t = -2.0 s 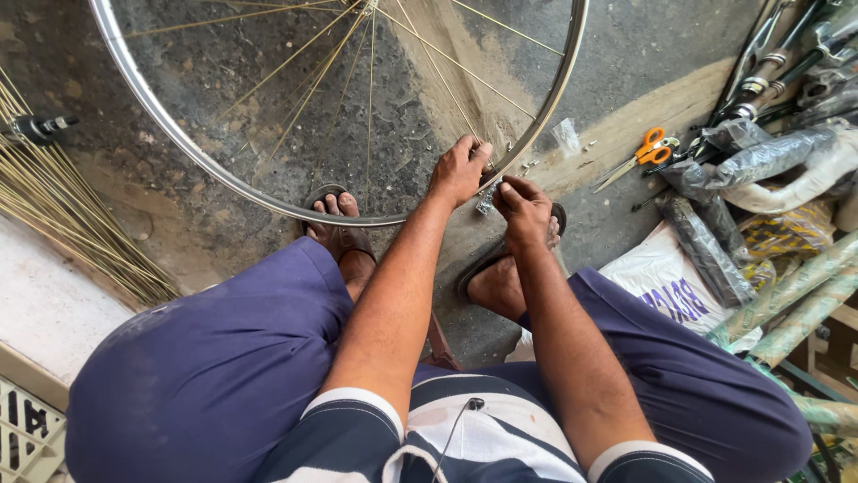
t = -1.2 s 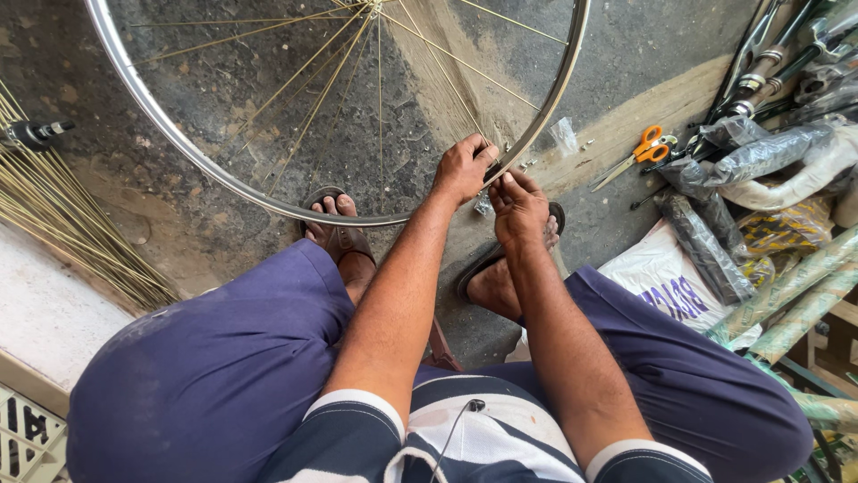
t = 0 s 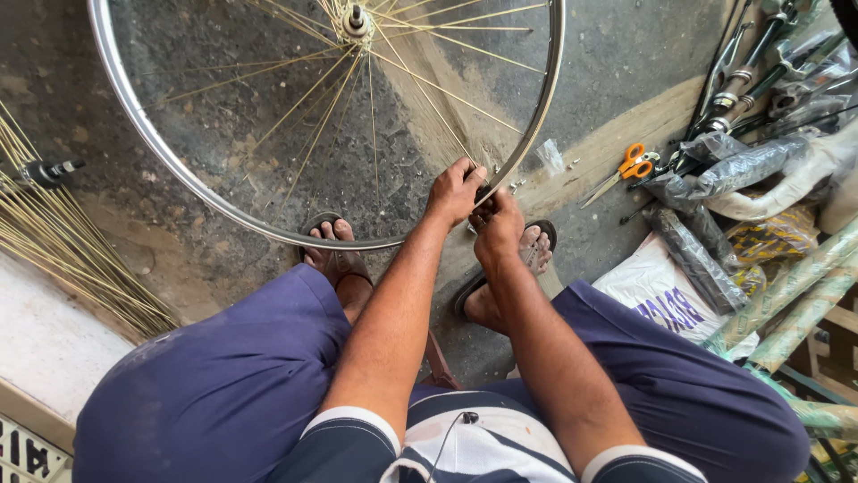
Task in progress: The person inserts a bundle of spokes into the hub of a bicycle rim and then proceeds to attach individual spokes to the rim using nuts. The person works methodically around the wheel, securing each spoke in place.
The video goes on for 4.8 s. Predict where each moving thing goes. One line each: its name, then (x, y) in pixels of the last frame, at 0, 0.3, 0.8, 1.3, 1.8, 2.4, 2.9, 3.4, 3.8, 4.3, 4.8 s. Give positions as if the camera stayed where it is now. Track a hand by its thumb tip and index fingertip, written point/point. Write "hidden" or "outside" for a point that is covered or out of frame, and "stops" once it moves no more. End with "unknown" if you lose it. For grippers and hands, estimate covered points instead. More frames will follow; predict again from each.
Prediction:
silver bicycle wheel with brass-colored spokes: (342, 30) (341, 27) (340, 23) (347, 26) (346, 33) (354, 16) (351, 13) (368, 22) (360, 34) (348, 75) (362, 73)
left hand: (484, 167)/(475, 173) (485, 167)/(478, 174) (486, 171)/(478, 176) (489, 182)/(485, 179) (471, 161)/(450, 174) (338, 105)/(320, 90) (359, 99)/(355, 105) (431, 106)/(429, 110) (446, 77)/(428, 29) (401, 129)/(398, 117) (339, 148)/(337, 155)
right hand: (504, 187)/(491, 192) (501, 186)/(490, 192) (503, 186)/(490, 190) (497, 193)/(489, 187) (510, 183)/(477, 190) (484, 188)/(483, 191) (488, 180)/(485, 181) (491, 187)/(501, 176) (486, 203)/(495, 190) (506, 186)/(508, 176) (511, 184)/(525, 169)

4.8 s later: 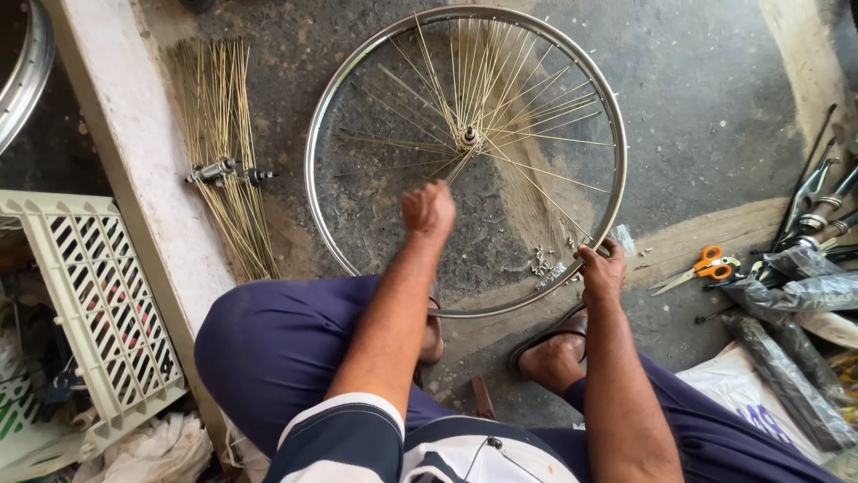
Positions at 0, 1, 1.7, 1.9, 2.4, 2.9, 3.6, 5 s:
silver bicycle wheel with brass-colored spokes: (468, 148) (455, 141) (460, 138) (462, 134) (466, 136) (455, 137) (438, 145) (443, 139)
left hand: (440, 194)/(437, 201) (433, 147)/(434, 137) (398, 164)/(403, 177) (517, 221)/(524, 229) (543, 255)/(541, 253) (549, 245)/(545, 250) (555, 226)/(549, 228) (555, 226)/(550, 230)
right hand: (581, 247)/(597, 238) (565, 234)/(594, 231) (570, 235)/(595, 233) (570, 233)/(586, 226) (604, 218)/(607, 212) (556, 255)/(558, 239) (560, 257)/(563, 252) (573, 246)/(584, 245)

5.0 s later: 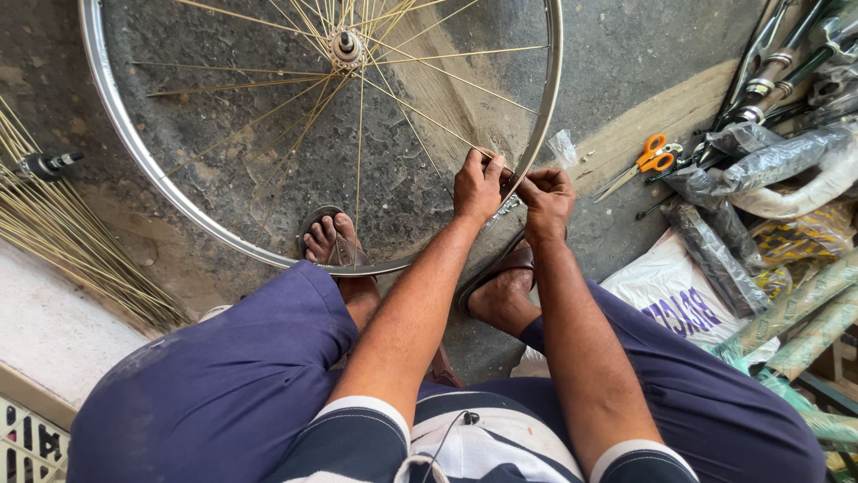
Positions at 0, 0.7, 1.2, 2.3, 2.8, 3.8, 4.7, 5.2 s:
silver bicycle wheel with brass-colored spokes: (335, 48) (340, 34) (339, 31) (339, 36) (339, 33) (338, 31) (345, 37) (369, 60)
left hand: (500, 156)/(494, 159) (506, 165)/(503, 166) (518, 167)/(504, 164) (507, 162)/(505, 164) (509, 162)/(508, 161) (512, 151)/(505, 155) (513, 134)/(505, 124) (476, 194)/(468, 191)
right hand: (522, 175)/(534, 173) (534, 186)/(541, 161) (533, 182)/(539, 156) (538, 186)/(539, 175) (531, 187)/(529, 185) (519, 195)/(517, 188) (507, 215)/(500, 206) (494, 219)/(503, 211)

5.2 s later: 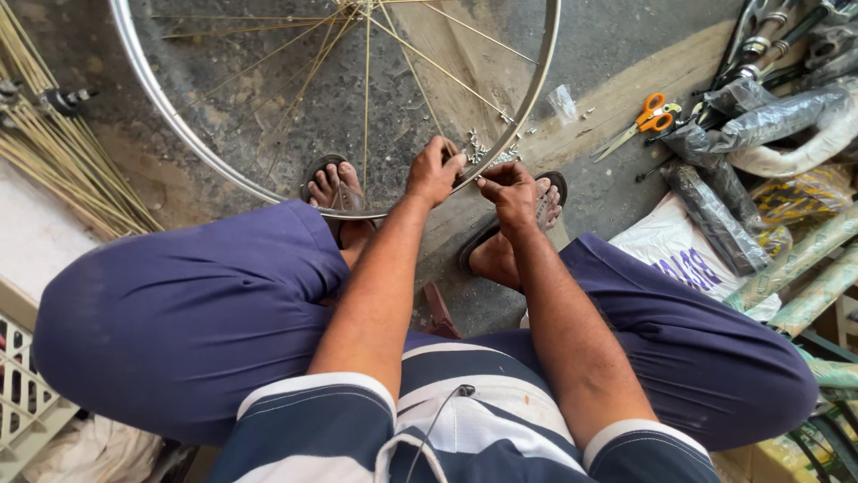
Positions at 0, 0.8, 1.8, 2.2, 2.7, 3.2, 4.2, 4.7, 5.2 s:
silver bicycle wheel with brass-colored spokes: (349, 11) (331, 26) (330, 10) outside outside outside (344, 1) (349, 3) (359, 4)
left hand: (461, 155)/(453, 153) (468, 151)/(455, 153) (465, 177)/(474, 151) (470, 174)/(478, 155) (484, 183)/(484, 158) (470, 180)/(474, 163) (470, 172)/(479, 149) (461, 170)/(485, 147) (380, 68)/(362, 76)
right hand: (478, 181)/(488, 173) (470, 179)/(484, 174) (487, 177)/(500, 177) (576, 174)/(523, 154) (620, 170)/(558, 134) (643, 183)/(546, 131) (511, 151)/(515, 144) (517, 150)/(520, 149) (482, 153)/(495, 138)

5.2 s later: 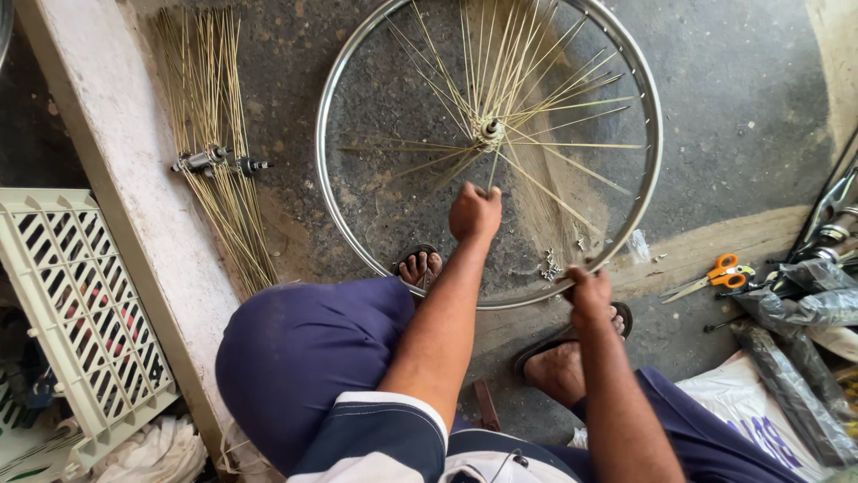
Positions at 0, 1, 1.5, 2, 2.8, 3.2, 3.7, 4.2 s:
silver bicycle wheel with brass-colored spokes: (491, 137) (493, 138) (521, 138) (503, 133) (493, 136) (496, 140) stops
left hand: (496, 184)/(480, 188) (442, 148)/(426, 147) (565, 243)/(564, 248) (557, 283)/(549, 282) (563, 277)/(553, 280) stops
right hand: (570, 269)/(583, 258) (516, 277)/(519, 267) (527, 312)/(529, 295) (624, 290)/(629, 284) (598, 291)/(599, 284) (599, 295)/(610, 291) (569, 297)/(570, 290) (566, 297)/(568, 291)

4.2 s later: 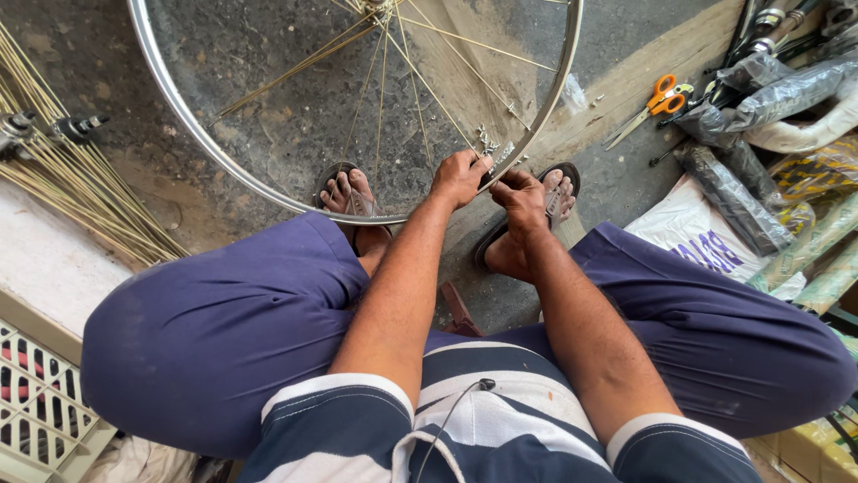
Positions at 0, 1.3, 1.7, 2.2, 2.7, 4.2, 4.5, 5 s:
silver bicycle wheel with brass-colored spokes: (366, 13) outside outside (368, 1) (364, 9) outside stops
left hand: (491, 158)/(481, 164) (491, 167)/(480, 171) (492, 166)/(484, 168) (491, 163)/(483, 163) (485, 161)/(474, 159) (496, 172)/(488, 170) stops
right hand: (491, 183)/(493, 175) (551, 154)/(558, 149) (535, 163)/(534, 159) (532, 170)/(534, 162) (495, 182)/(503, 176) (544, 150)/(555, 146) (551, 127)/(547, 118) (548, 149)/(552, 145)

